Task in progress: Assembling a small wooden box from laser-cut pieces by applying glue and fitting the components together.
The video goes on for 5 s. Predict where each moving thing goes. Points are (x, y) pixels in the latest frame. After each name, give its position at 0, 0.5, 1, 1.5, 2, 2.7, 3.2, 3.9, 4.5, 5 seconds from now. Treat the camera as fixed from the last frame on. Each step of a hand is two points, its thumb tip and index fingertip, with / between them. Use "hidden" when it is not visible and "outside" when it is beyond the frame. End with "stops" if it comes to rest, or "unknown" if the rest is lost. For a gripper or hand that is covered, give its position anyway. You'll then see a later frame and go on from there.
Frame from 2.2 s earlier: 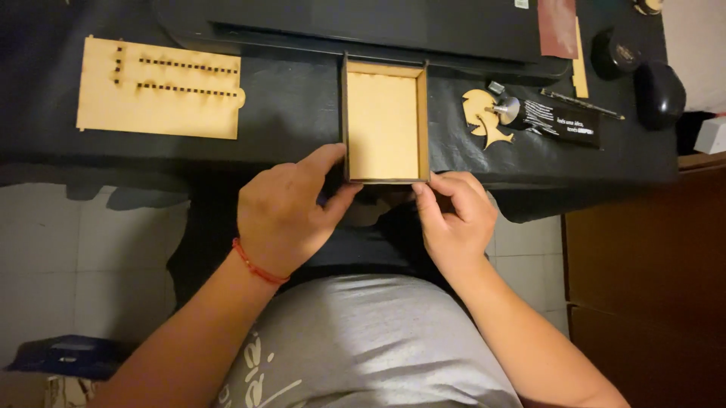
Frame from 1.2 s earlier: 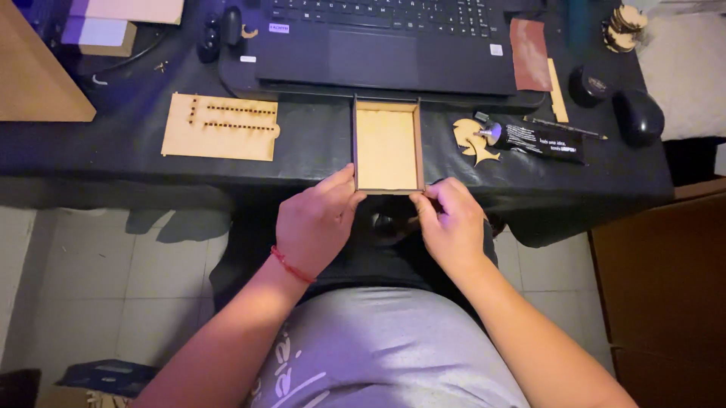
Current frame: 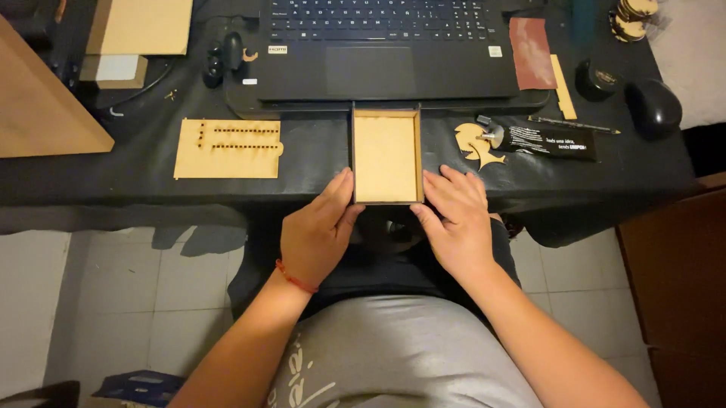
open wooden box: (387, 155) (385, 151) (382, 146) (384, 146) (383, 147) (430, 184) (441, 182) (428, 226) (418, 267) (435, 373)
left hand: (362, 206)/(354, 175) (363, 206)/(353, 174) (361, 198)/(350, 165) (359, 198)/(348, 168) (358, 201)/(351, 171) (376, 196)/(377, 200) (385, 183)/(401, 171) (376, 213)/(384, 184) (378, 221)/(381, 190) (401, 346)/(406, 322)
right hand: (411, 205)/(422, 179) (411, 203)/(420, 175) (407, 193)/(417, 166) (406, 191)/(415, 166) (406, 194)/(416, 170) (486, 197)/(493, 212) (490, 181)/(501, 190) (474, 219)/(485, 177) (464, 232)/(463, 206) (475, 333)/(475, 311)

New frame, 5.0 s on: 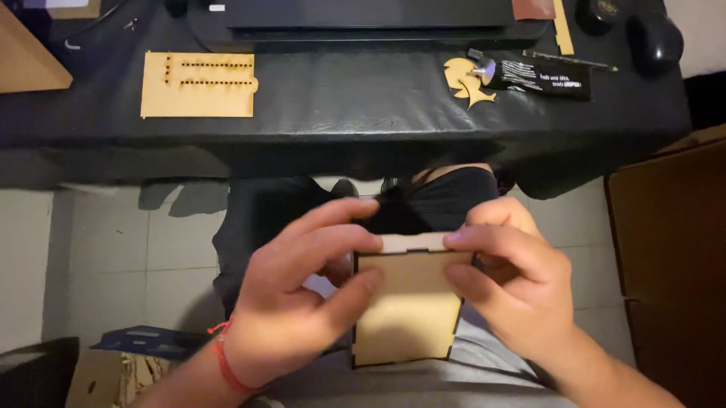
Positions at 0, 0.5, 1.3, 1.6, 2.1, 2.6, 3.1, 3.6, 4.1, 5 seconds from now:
open wooden box: (406, 299) (402, 311) (405, 326) (407, 319) (388, 317) (391, 318) (395, 325) (393, 288) (395, 291) (423, 284)
left hand: (372, 273)/(377, 250) (393, 279)/(400, 266) (393, 309)/(391, 313) (398, 309)/(398, 300) (340, 275)/(388, 274) (350, 277)/(380, 282) (382, 307)/(385, 287) (348, 302)/(352, 204) (357, 279)/(362, 220) (396, 364)/(419, 347)
right hand: (448, 264)/(449, 243) (452, 278)/(448, 267) (458, 319)/(447, 311) (455, 306)/(444, 299) (483, 283)/(441, 276) (459, 269)/(434, 284) (460, 289)/(428, 286) (458, 226)/(427, 219) (464, 232)/(427, 227) (506, 257)/(488, 171)

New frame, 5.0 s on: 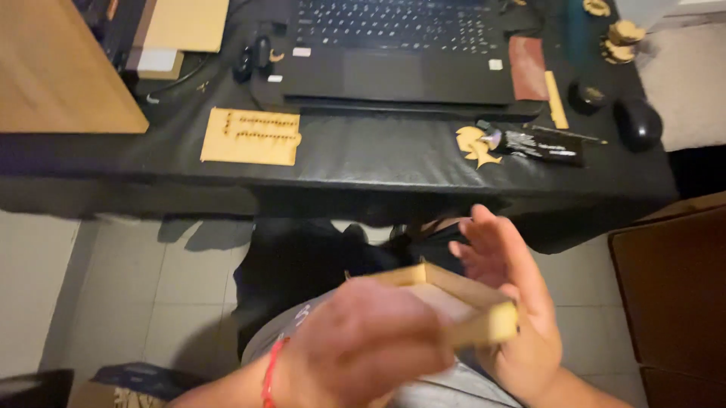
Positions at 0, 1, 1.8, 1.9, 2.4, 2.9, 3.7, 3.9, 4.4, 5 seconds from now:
open wooden box: (445, 304) (441, 238) (431, 246) (441, 250) (437, 255) (420, 225) (467, 294) (448, 301) (430, 282) (434, 267)
left hand: (424, 366)/(441, 359) (426, 315)/(372, 224) (364, 236)/(370, 189) (372, 244)/(378, 199) (372, 274)/(371, 210) (387, 284)/(344, 228) (380, 243)/(380, 196) (333, 238)/(412, 211) (328, 162)/(436, 198) (425, 352)/(351, 161)
right hand: (512, 291)/(495, 220) (525, 261)/(502, 183) (496, 306)/(466, 205) (505, 302)/(478, 209) (512, 293)/(464, 210) (504, 241)/(497, 229) (562, 378)/(566, 277) (512, 388)/(609, 228) (463, 345)/(583, 197) (439, 332)/(535, 196)

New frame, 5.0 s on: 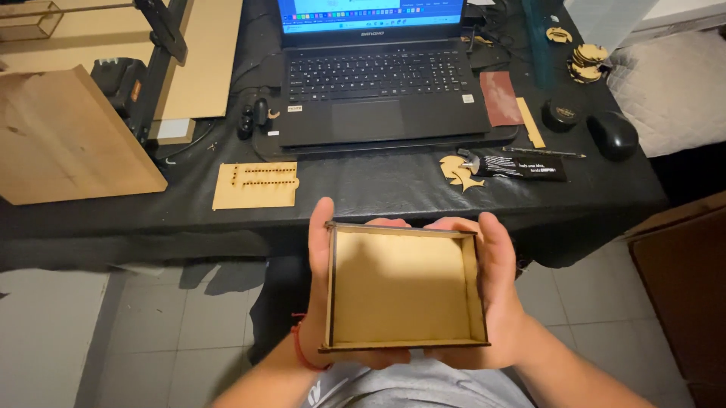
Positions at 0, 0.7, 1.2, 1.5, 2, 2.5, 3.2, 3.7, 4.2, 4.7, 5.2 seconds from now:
open wooden box: (405, 288) (401, 284) (342, 288) (353, 279) (362, 280) (426, 282) (383, 283) (188, 291) (183, 288) (160, 306) (160, 309)
engraved wooden lid with rows of holes: (256, 185) (256, 185) (256, 185) (256, 185) (256, 185) (256, 185) (256, 185) (256, 185) (256, 185) (252, 189) (264, 210)
left hand: (392, 362)/(328, 202) (346, 356)/(289, 212) (297, 342)/(248, 222) (332, 285)/(275, 213) (332, 311)/(291, 209) (396, 354)/(361, 223) (345, 357)/(313, 219) (128, 359)/(156, 256) (108, 305)/(174, 238) (81, 329)/(155, 256) (67, 338)/(143, 259)
right hand: (424, 350)/(487, 218) (435, 344)/(476, 220) (541, 318)/(485, 250) (508, 285)/(509, 291) (445, 287)/(440, 294) (444, 338)/(477, 215) (404, 335)/(430, 226) (287, 326)/(262, 226) (264, 228)/(261, 203) (257, 220)/(255, 187) (288, 235)/(268, 207)

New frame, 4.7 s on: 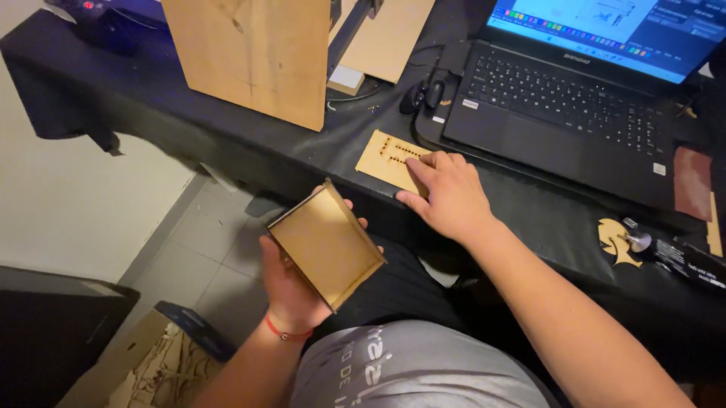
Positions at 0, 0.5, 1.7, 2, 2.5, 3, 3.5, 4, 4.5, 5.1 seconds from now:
open wooden box: (326, 245) (311, 244) (395, 247) (456, 254) (494, 269) (495, 281) (499, 302) (506, 329) stops
engraved wooden lid with rows of holes: (400, 163) (399, 187) (449, 286) (485, 299) (516, 294) (522, 292) (521, 316) (532, 337) stops
left hand: (265, 236)/(332, 195) (239, 235)/(310, 190) (356, 258)/(387, 197) (470, 284)/(454, 215) (483, 262)/(501, 222) (493, 274)/(498, 231) (518, 324)/(515, 262) (528, 347)/(524, 287) (525, 349)/(524, 287) (520, 358)/(525, 281)
right hand: (399, 196)/(408, 164) (415, 222)/(410, 187) (496, 279)/(473, 265) (532, 289)/(510, 276) (574, 293)/(547, 280) (577, 295)/(553, 281) (554, 324)/(537, 306) outside/(550, 322) outside/(556, 325) outside/(556, 327)

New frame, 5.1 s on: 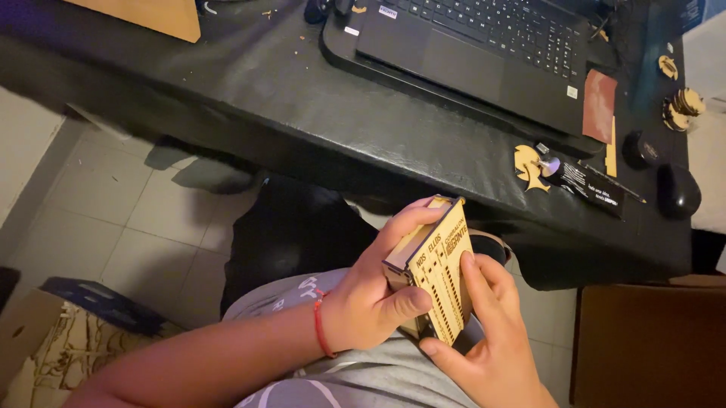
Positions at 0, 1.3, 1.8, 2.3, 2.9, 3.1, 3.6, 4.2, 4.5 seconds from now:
open wooden box: (422, 270) (415, 267) (458, 284) (486, 302) (485, 308) (491, 321) (483, 340) (493, 328) (510, 333)
engraved wooden lid with rows of holes: (441, 272) (434, 271) (464, 284) (487, 302) (485, 308) (491, 320) (482, 341) (493, 331) (511, 336)
left hand: (423, 300)/(435, 213) (414, 302)/(422, 201) (410, 348)/(434, 181) (419, 369)/(437, 246) (421, 358)/(435, 267) (427, 370)/(440, 275) (414, 369)/(426, 269) (428, 355)/(438, 275) (441, 356)/(444, 277)
right hand: (424, 344)/(468, 258) (411, 357)/(467, 252) (454, 340)/(513, 253) (509, 378)/(586, 241) (509, 401)/(561, 263) (515, 401)/(567, 301) outside/(567, 343) (510, 404)/(559, 320) (533, 405)/(577, 327)

